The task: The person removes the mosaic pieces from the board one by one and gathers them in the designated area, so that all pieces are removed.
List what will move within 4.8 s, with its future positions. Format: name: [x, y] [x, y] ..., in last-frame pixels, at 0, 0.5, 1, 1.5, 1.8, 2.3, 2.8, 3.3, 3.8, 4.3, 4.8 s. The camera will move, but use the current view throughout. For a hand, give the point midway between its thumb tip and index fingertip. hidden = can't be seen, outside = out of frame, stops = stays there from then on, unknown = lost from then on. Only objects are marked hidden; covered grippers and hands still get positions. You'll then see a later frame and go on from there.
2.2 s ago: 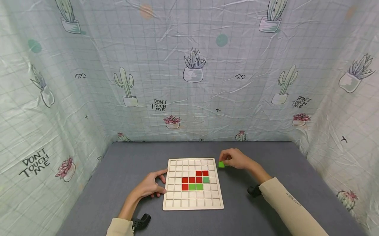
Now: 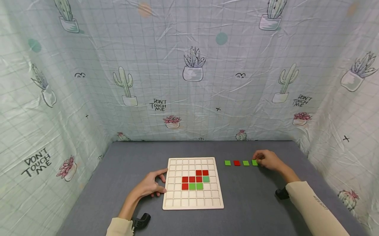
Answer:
right hand: [255, 161] [254, 162] [254, 163] [254, 162] [254, 161] [247, 159] [234, 159] [221, 162] [204, 168] [190, 172] [184, 176]

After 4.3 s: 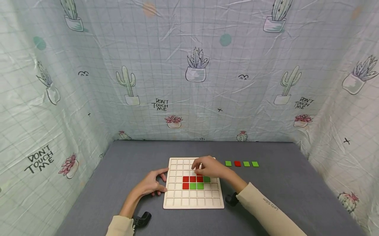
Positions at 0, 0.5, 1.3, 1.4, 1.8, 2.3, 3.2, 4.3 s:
red square tile: [186, 179] [186, 179] [186, 179] [186, 179] [185, 180] [186, 179] [191, 175] [219, 170]
right hand: [192, 172] [186, 176] [185, 180] [185, 180] [185, 179] [185, 178] [190, 174] [219, 169]

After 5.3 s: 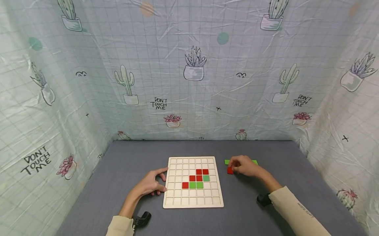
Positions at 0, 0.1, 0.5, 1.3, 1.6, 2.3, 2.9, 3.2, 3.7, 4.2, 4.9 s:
right hand: [230, 169] [230, 170] [229, 170] [229, 170] [229, 168] [215, 166] [194, 171] [186, 176] [183, 183] [183, 185] [184, 186]

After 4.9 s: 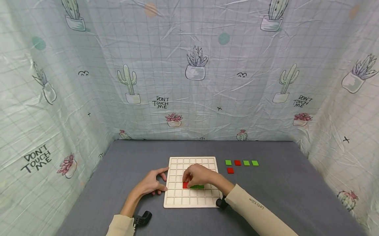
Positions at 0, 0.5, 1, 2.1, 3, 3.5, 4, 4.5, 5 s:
red square tile: [185, 186] [186, 186] [186, 185] [186, 184] [198, 177] [212, 174] [224, 170] [235, 169] [240, 170]
right hand: [184, 187] [185, 187] [185, 184] [185, 183] [197, 175] [210, 172] [224, 168] [234, 167] [239, 168]

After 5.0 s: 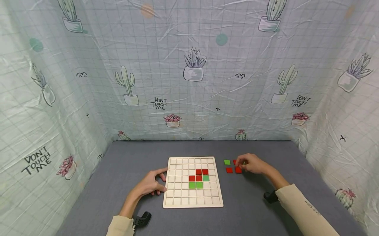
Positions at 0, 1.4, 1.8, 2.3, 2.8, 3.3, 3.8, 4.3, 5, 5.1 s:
right hand: [238, 168] [238, 171] [238, 170] [238, 170] [238, 169] [232, 167] [215, 167] [200, 170] [191, 177] [191, 178]

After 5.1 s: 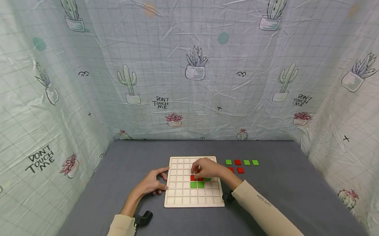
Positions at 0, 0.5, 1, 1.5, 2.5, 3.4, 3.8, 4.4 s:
red square tile: [194, 178] [194, 178] [193, 177] [193, 177] [193, 177] [202, 174] [210, 173] [222, 171]
right hand: [192, 177] [192, 179] [192, 178] [192, 178] [192, 176] [201, 172] [209, 170] [221, 169]

